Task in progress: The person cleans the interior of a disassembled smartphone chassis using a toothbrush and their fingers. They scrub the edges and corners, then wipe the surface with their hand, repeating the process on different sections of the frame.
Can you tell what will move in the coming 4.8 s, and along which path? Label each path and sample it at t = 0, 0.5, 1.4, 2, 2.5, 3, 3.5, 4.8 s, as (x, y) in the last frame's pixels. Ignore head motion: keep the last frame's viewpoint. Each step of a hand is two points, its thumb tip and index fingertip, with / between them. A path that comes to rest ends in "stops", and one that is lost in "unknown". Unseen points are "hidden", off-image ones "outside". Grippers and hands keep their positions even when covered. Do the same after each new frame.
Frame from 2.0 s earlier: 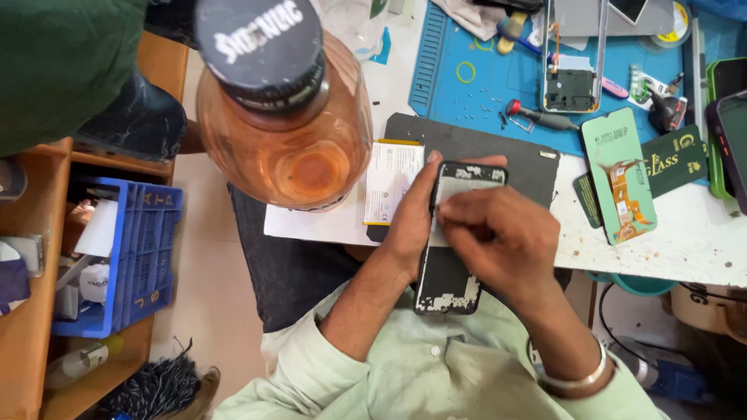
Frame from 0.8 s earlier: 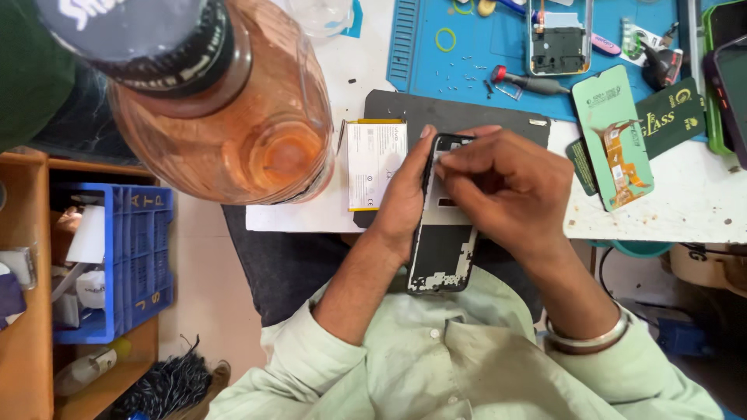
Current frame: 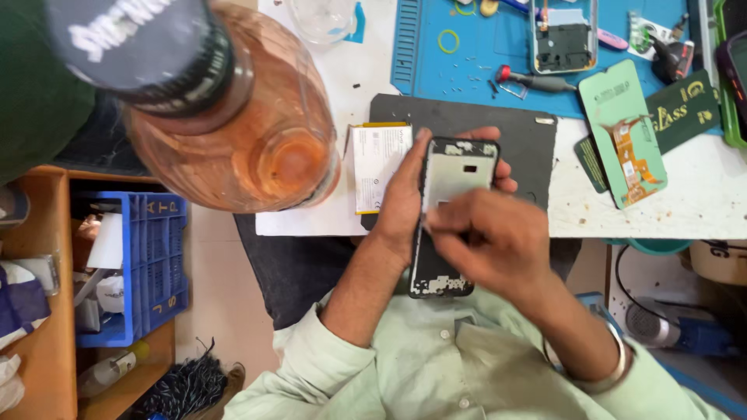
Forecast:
black and silver smartphone chassis: (453, 217) (456, 211) (451, 213) (452, 209) (452, 207) (456, 207) (450, 202) (452, 209)
left hand: (423, 128)/(494, 132) (422, 126)/(490, 135) (418, 133)/(486, 136) (418, 128)/(486, 135) (419, 129)/(487, 135) (420, 122)/(490, 130) (412, 122)/(482, 129) (423, 130)/(474, 141)
right hand: (437, 223)/(439, 218) (445, 207)/(447, 199) (430, 264)/(434, 256) (426, 256)/(427, 249) (435, 227)/(439, 226) (425, 270)/(433, 265) (431, 236)/(438, 236) (450, 150)/(462, 149)

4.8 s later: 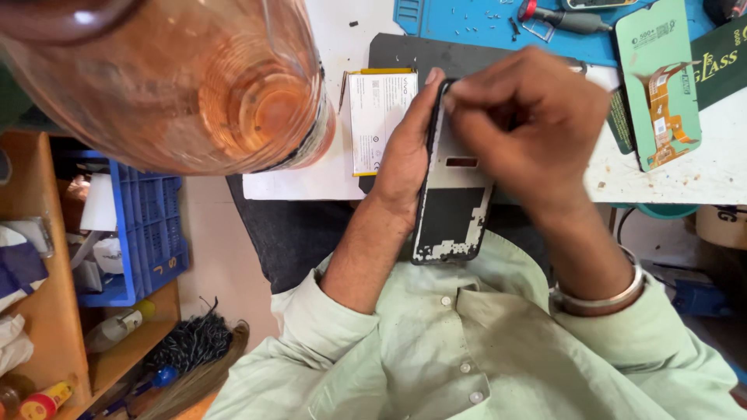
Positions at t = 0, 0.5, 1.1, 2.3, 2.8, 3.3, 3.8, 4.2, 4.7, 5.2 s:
left hand: (432, 80)/(490, 93) (428, 78)/(505, 81) (433, 69)/(501, 76) (413, 68)/(488, 76) (426, 71)/(495, 79) (431, 76)/(499, 85) (426, 71)/(495, 77) (435, 73)/(500, 84) (422, 74)/(494, 82) (428, 82)/(497, 78)
right hand: (463, 102)/(477, 101) (437, 181)/(448, 179) (453, 156)/(463, 154) (429, 188)/(440, 183) (423, 245)/(430, 239) (435, 227)/(441, 223) (427, 230)/(432, 224) (457, 149)/(467, 142) (450, 197)/(455, 187) (474, 116)/(476, 99)

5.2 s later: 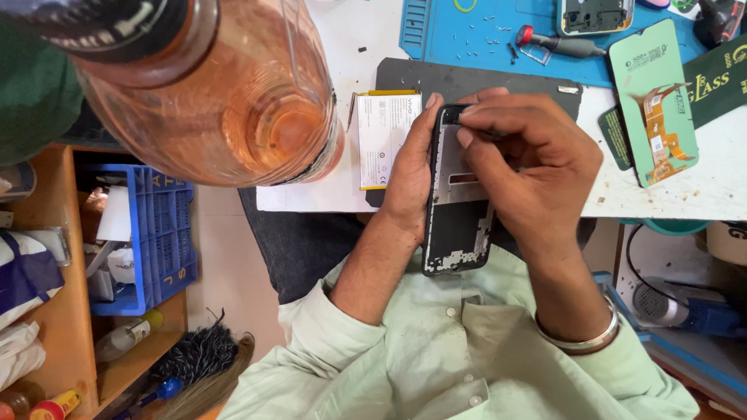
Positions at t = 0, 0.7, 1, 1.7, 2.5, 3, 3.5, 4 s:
left hand: (430, 103)/(494, 99) (422, 96)/(498, 101) (421, 94)/(500, 100) (424, 101)/(492, 99) (423, 99)/(491, 110) (434, 100)/(490, 117) (423, 89)/(496, 104) (417, 95)/(490, 106)
right hand: (471, 135)/(473, 121) (465, 120)/(479, 113) (465, 122)/(480, 114) (458, 127)/(468, 120) (457, 145)/(462, 132) (469, 128)/(474, 117) (454, 166)/(452, 156) (445, 220)/(441, 209)

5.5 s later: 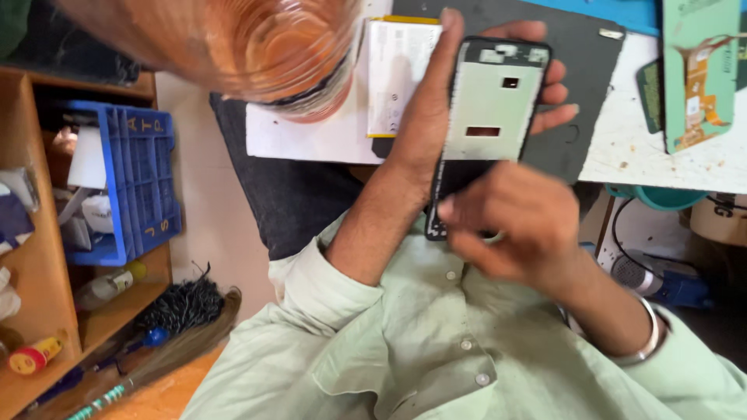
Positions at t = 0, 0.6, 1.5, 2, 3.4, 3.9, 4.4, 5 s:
black and silver smartphone chassis: (486, 141) (479, 139) (487, 132) (490, 131) (491, 123) (491, 123) (490, 122) (484, 119)
left hand: (444, 20)/(531, 38) (448, 26)/(529, 45) (455, 22)/(524, 32) (454, 18)/(524, 31) (448, 21)/(520, 32) (447, 24)/(516, 39) (442, 24)/(511, 38) (430, 29)/(504, 36)
right hand: (451, 217)/(456, 211) (451, 198)/(454, 194) (487, 39)/(504, 52) (489, 44)/(513, 53) (496, 51)/(517, 74) (494, 50)/(515, 76) (501, 45)/(518, 76) (472, 58)/(495, 68)

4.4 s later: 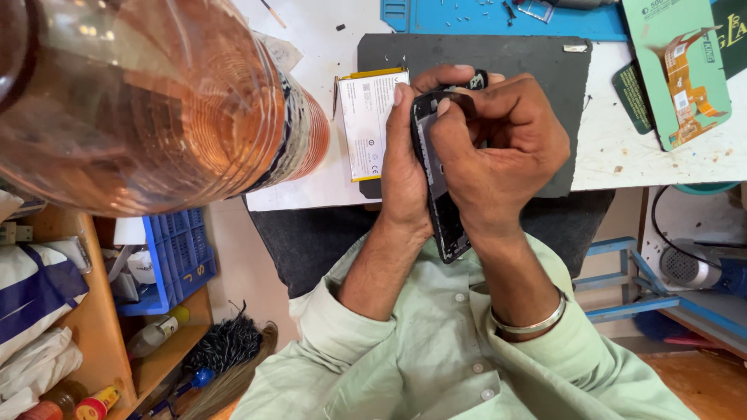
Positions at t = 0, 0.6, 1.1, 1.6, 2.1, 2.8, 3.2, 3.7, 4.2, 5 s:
left hand: (398, 90)/(461, 92) (388, 95)/(455, 91) (391, 97)/(455, 98) (393, 97)/(457, 98) (389, 93)/(456, 87) (397, 86)/(461, 86) (394, 86)/(462, 84) (396, 82)/(466, 80) (394, 80)/(476, 73) (393, 77)/(477, 72)
right hand: (451, 102)/(472, 125) (425, 119)/(444, 126) (454, 99)/(470, 124) (420, 117)/(440, 120) (431, 108)/(451, 120) (440, 106)/(462, 110) (429, 111)/(444, 106) (435, 102)/(448, 100) (442, 113)/(439, 108) (435, 99)/(444, 92)

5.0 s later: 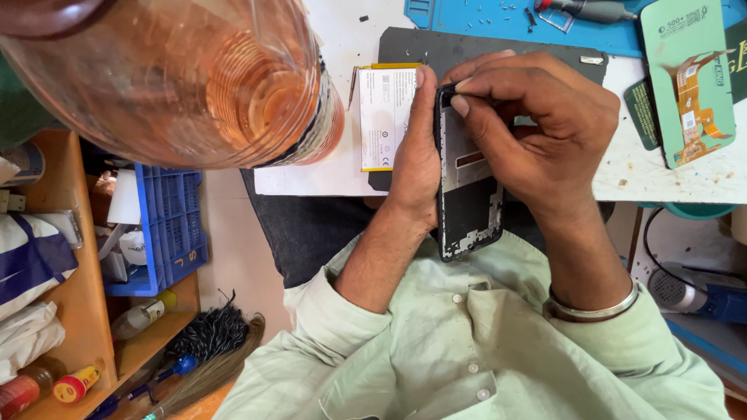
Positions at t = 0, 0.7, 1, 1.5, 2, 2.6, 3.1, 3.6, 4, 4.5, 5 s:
left hand: (417, 70)/(501, 72) (417, 68)/(498, 71) (423, 66)/(496, 70) (429, 68)/(501, 69) (436, 66)/(514, 69) (441, 71)/(516, 69) (434, 66)/(508, 68) (432, 68)/(505, 69) (426, 63)/(504, 65) (423, 63)/(499, 73) (426, 64)/(500, 77)
right hand: (461, 92)/(473, 84) (463, 119)/(461, 108) (462, 98)/(466, 88) (463, 107)/(465, 95) (466, 141)/(462, 133) (464, 172)/(461, 167) (465, 162)/(461, 159) (465, 143)/(462, 135) (459, 190)/(448, 184) (460, 175)/(454, 171) (458, 170)/(457, 162)

